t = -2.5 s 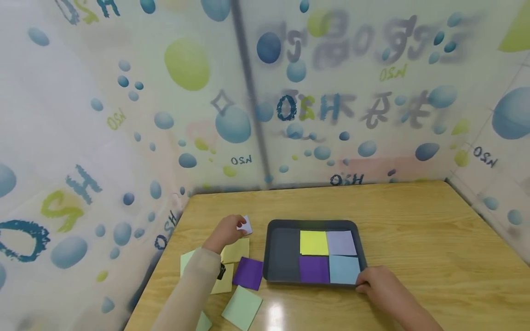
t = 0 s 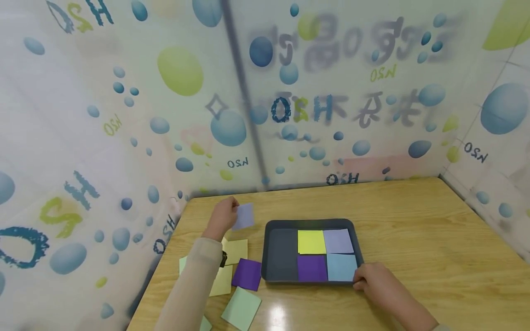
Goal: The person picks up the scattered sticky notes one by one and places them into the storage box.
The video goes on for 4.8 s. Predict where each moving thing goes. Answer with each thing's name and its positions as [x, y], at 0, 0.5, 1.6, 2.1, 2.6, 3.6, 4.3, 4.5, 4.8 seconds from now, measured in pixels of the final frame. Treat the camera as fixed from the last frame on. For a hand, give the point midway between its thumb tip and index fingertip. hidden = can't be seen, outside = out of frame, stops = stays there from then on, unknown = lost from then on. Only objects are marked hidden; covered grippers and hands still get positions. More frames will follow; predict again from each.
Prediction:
lavender sticky note: [243, 217] [264, 214] [323, 228] [336, 233] [339, 239] stops
left hand: [233, 207] [251, 204] [312, 217] [323, 222] [329, 229] [328, 233] [314, 233] [306, 232] [290, 230]

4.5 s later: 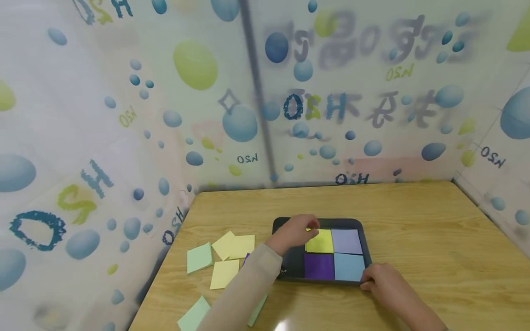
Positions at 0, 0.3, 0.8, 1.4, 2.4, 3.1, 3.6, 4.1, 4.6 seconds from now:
pale yellow sticky note: [242, 246] [242, 246] [242, 247] [242, 247] [245, 239] [264, 227] [292, 228] [294, 235] [292, 237]
left hand: [315, 231] [299, 228] [270, 229] [243, 239] [240, 227] [258, 214] [286, 215] [285, 222] [282, 226]

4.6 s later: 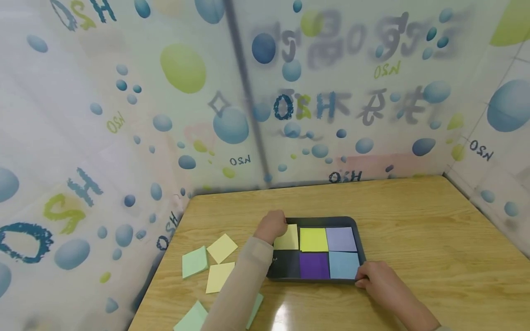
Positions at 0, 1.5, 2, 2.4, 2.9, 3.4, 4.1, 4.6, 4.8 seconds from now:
pale yellow sticky note: [222, 248] [222, 248] [222, 248] [222, 248] [224, 247] [223, 245] [229, 233] [241, 230] [250, 227]
left hand: [276, 226] [278, 224] [244, 230] [222, 238] [218, 243] [216, 236] [223, 222] [235, 218] [244, 216]

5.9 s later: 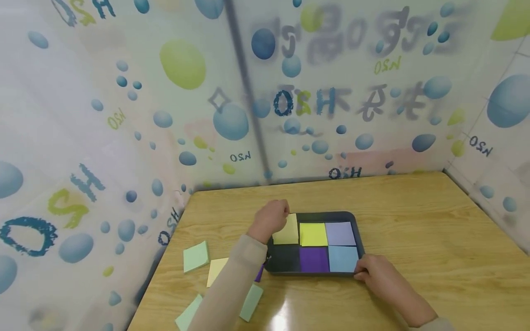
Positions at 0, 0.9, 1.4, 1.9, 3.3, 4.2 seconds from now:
dark purple sticky note: [259, 274] [259, 274] [259, 274] [259, 274] [246, 266] [247, 265]
left hand: [283, 216] [285, 224] [285, 223] [271, 226] [238, 258] [239, 266]

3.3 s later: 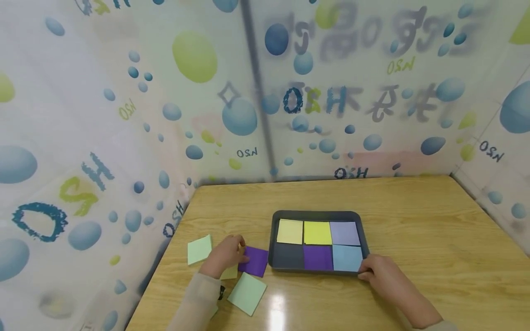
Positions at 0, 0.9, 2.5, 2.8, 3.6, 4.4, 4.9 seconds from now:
dark purple sticky note: [254, 261] [255, 261] [256, 231] [259, 227] [287, 235] [315, 249] [319, 252]
left hand: [243, 254] [244, 261] [247, 225] [250, 219] [279, 226] [309, 239] [313, 244]

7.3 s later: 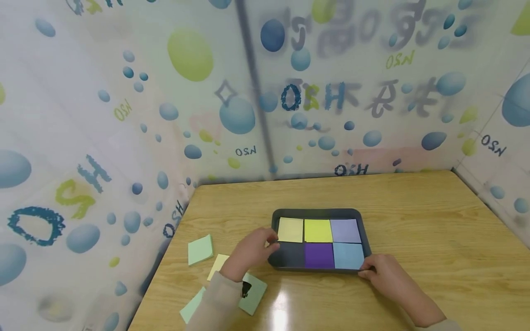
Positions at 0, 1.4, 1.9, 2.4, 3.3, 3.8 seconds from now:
pale green sticky note: [253, 294] [248, 292] [249, 289] [252, 275] [265, 247] [278, 244]
left hand: [274, 245] [244, 282] [245, 273] [245, 262] [255, 235] [270, 233]

